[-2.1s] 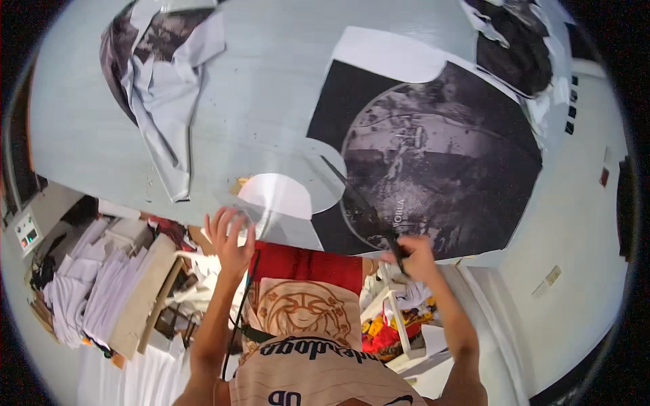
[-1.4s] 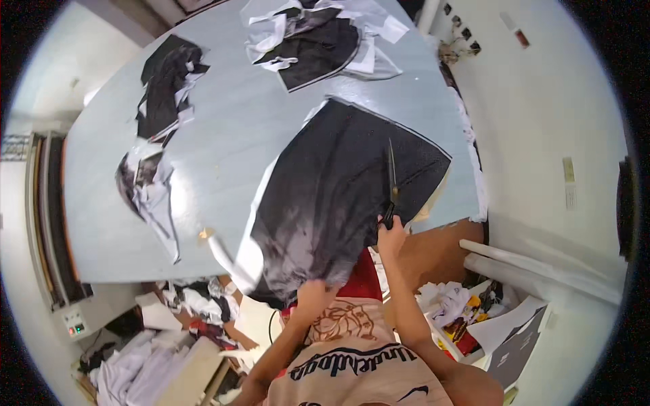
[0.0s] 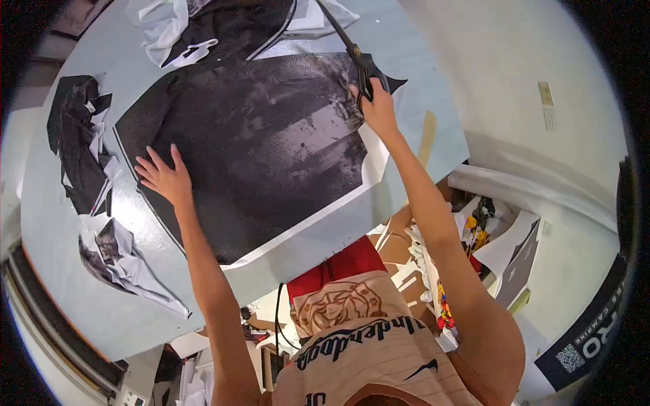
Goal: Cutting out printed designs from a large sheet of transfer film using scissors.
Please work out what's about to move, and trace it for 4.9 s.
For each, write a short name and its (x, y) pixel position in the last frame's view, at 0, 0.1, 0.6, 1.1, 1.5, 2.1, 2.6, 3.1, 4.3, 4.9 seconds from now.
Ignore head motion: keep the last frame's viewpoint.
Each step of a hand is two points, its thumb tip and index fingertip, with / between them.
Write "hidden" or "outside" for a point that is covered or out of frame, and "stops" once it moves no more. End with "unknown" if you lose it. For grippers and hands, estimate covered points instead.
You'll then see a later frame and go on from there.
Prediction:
large black scissors: (354, 53) (370, 75) (466, 127) (463, 142) (460, 131) (435, 136) (435, 137) (433, 137) (414, 126) (402, 113)
black printed shirt panel: (264, 147) (267, 144) (345, 167) stops
left hand: (183, 146)/(157, 142) (216, 157)/(189, 146) (418, 176)/(411, 155) (421, 163)/(404, 153) (421, 161)/(400, 162) (407, 161)/(384, 176) (410, 162)/(387, 176) (414, 162)/(391, 173) (421, 165)/(397, 175) (422, 167)/(398, 176)
right hand: (359, 93)/(369, 90) (373, 109)/(380, 105) (460, 156)/(462, 152) (480, 160)/(483, 161) (481, 140)/(483, 139) (460, 145)/(463, 140) (462, 146)/(465, 140) (458, 147)/(462, 141) (447, 130)/(451, 121) (435, 108)/(435, 96)

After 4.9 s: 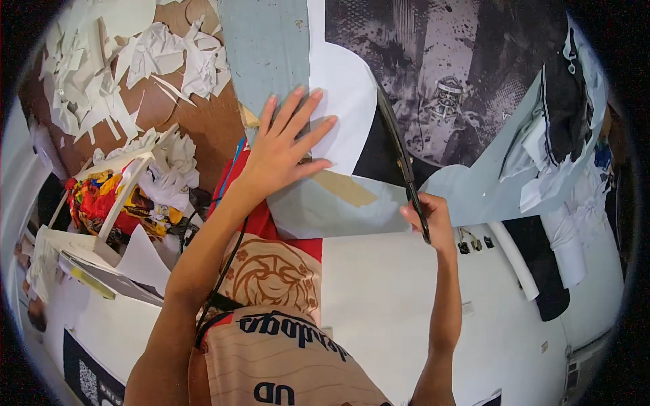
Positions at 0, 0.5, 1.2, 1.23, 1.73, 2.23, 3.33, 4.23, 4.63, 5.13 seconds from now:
large black scissors: (403, 162) (420, 148) (440, 118) (441, 114) (428, 102) (356, 152) (331, 127) (337, 89) (335, 54) (339, 30)
left hand: (325, 164)/(335, 120) (323, 166)/(336, 122) (323, 168)/(333, 124) (325, 169)/(335, 125) (325, 166)/(336, 126) (310, 62)/(315, 33) (301, 47)/(316, 31) (300, 52)/(315, 35) stops
right hand: (400, 211)/(411, 215) (424, 196)/(441, 198) (452, 168)/(474, 161) (454, 165)/(476, 159) (443, 158)/(478, 156) (336, 206)/(346, 207) (308, 179)/(319, 189) (310, 138)/(323, 152) (303, 105)/(320, 124) (307, 73)/(326, 90)

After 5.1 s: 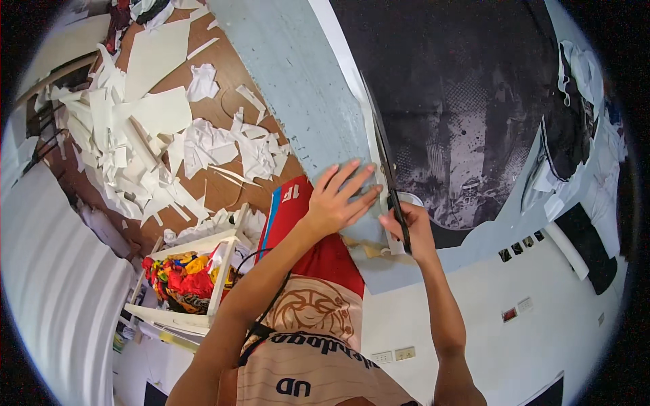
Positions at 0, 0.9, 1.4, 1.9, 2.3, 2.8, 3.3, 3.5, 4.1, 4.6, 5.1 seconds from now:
large black scissors: (388, 173) (383, 166) (376, 148) (375, 127) (366, 105) (363, 110) (364, 95) (362, 95) (353, 59) (343, 32) outside
left hand: (368, 198)/(375, 188) (349, 166)/(353, 149) (340, 129)/(353, 111) (340, 133)/(354, 116) (340, 133)/(355, 112) outside outside outside outside stops
right hand: (378, 218)/(391, 223) (373, 218)/(388, 225) (369, 202)/(382, 212) (363, 182)/(382, 192) (357, 161)/(378, 176) (355, 166)/(374, 180) (355, 152)/(375, 164) (355, 152)/(372, 160) (341, 111)/(367, 122) (330, 79)/(354, 87) (310, 31)/(340, 46)

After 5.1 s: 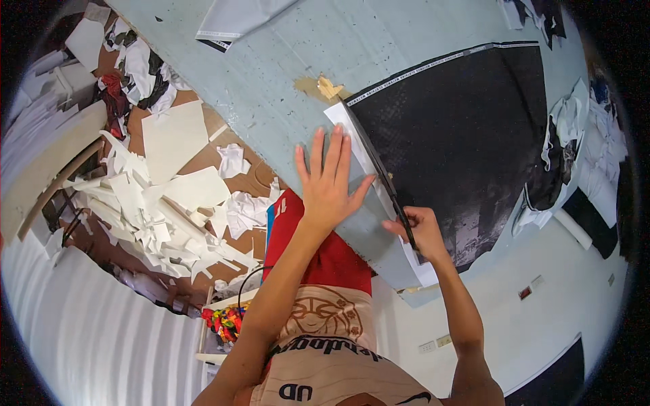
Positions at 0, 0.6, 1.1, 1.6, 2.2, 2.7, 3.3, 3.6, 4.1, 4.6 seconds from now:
large black scissors: (385, 178) (449, 269) (440, 300) (449, 305) (443, 269) (445, 290) (484, 235) (545, 299) (570, 315) (594, 330)
black printed shirt panel: (457, 147) (457, 147) (448, 155) (434, 137) (566, 54) stops
black printed shirt panel with white border: (548, 178) (548, 178) (548, 178) (548, 178) (548, 178) (522, 199) (502, 249) (507, 320) hidden (525, 355)
white offcut strip: (424, 272) (424, 272) (424, 272) (424, 272) (435, 283) hidden hidden hidden hidden hidden
left hand: (368, 175)/(345, 136) (367, 196)/(375, 184) (406, 218)/(421, 195) (452, 150)/(450, 133) (507, 178)/(527, 172) (388, 245)/(413, 233) (376, 330)/(378, 324) (406, 389)/(402, 385) unknown
right hand: (383, 228)/(400, 234) (422, 304)/(421, 312) (419, 318)/(412, 324) (429, 314)/(421, 322) (420, 276)/(423, 276) (429, 289)/(427, 288) (471, 240)/(470, 241) (528, 293)/(527, 291) unknown

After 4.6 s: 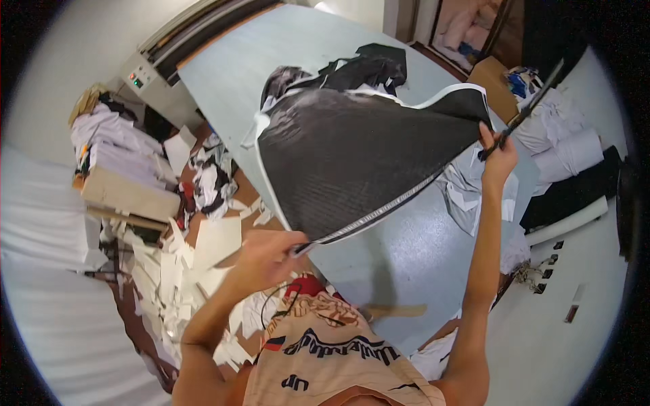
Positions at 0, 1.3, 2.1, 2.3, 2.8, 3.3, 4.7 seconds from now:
large black scissors: (523, 114) (441, 276) (424, 299) (413, 316) (419, 340) (409, 316) (410, 321)
black printed shirt panel with white border: (361, 157) (389, 193) (391, 205) (407, 251) stops
left hand: (299, 252)/(302, 239) (312, 197)/(306, 182) (302, 180)/(290, 163) (330, 209)/(327, 187) (383, 307)/(382, 293) (387, 297)/(387, 296) (382, 296)/(383, 295)
right hand: (484, 124)/(489, 133) (425, 299)/(432, 299) (405, 319)/(414, 315) (399, 335)/(403, 335) (414, 361)/(417, 364) (414, 336)/(416, 337) (420, 337)/(423, 340)

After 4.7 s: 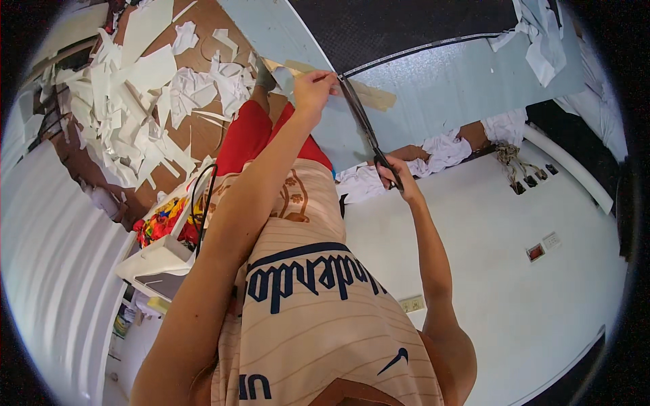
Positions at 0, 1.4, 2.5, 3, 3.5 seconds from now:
large black scissors: (369, 132) (363, 126) (360, 115) (357, 106) (356, 99)
left hand: (333, 75)/(336, 75) (329, 77)/(333, 75) (331, 81)/(336, 82) (334, 83)/(339, 84) (338, 89)/(341, 89)
right hand: (377, 167)/(380, 172) (364, 161)/(380, 167) (360, 146)/(372, 155) (360, 137)/(374, 149) (356, 127)/(371, 140)

